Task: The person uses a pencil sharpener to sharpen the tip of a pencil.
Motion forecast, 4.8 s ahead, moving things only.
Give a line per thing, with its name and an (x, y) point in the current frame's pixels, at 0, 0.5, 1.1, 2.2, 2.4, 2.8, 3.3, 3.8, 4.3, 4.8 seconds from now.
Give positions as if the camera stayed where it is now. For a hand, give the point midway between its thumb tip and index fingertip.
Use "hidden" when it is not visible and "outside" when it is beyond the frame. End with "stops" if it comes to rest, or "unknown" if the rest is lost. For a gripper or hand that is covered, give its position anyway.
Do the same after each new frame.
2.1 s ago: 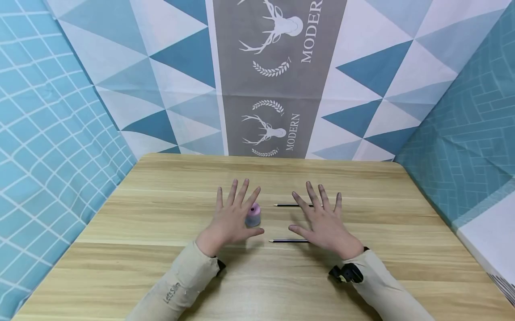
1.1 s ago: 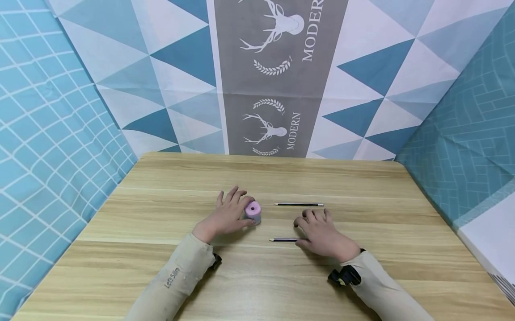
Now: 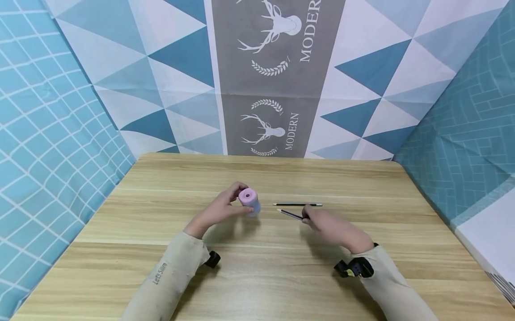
blue and pink pencil sharpener: (249, 202) (248, 197) (256, 208) (254, 208) (257, 211) (254, 209) (255, 209) (254, 210) (257, 213) (254, 210)
black pencil: (301, 218) (307, 204) (296, 209) (286, 206) (285, 209) (281, 207) (281, 209) (281, 211) (284, 216) (282, 210)
left hand: (247, 202) (247, 196) (256, 201) (255, 200) (259, 204) (256, 204) (256, 205) (255, 205) (258, 209) (254, 206)
right hand: (301, 223) (310, 207) (297, 212) (282, 211) (278, 212) (275, 211) (272, 213) (272, 214) (272, 220) (275, 216)

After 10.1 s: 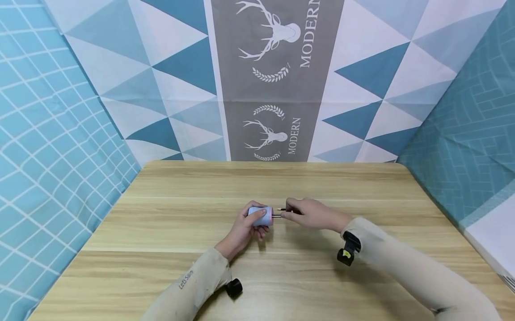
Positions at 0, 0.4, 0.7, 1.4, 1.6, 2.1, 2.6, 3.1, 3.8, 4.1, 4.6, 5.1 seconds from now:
right hand: (281, 220) (286, 220) (278, 220) (279, 219) (279, 219) (281, 217) (280, 220) (277, 220) (277, 218) (285, 210) (283, 219) (278, 222)

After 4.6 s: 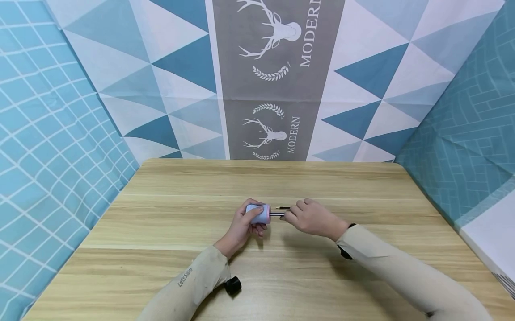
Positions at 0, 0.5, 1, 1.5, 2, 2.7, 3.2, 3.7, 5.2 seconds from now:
right hand: (283, 217) (278, 221) (278, 218) (281, 213) (284, 215) (276, 218) (274, 216) (282, 206) (275, 217)

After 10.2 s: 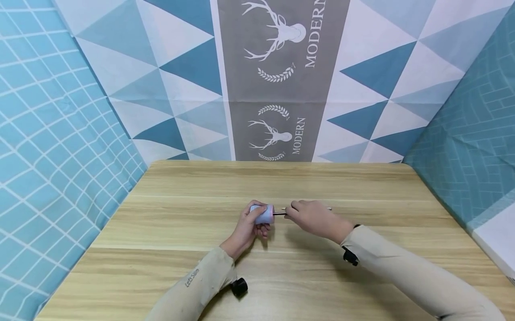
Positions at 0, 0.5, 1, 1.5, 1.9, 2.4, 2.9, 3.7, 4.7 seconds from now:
right hand: (284, 216) (282, 218) (280, 220) (280, 221) (283, 218) (277, 216) (276, 223) (280, 219) (275, 220)

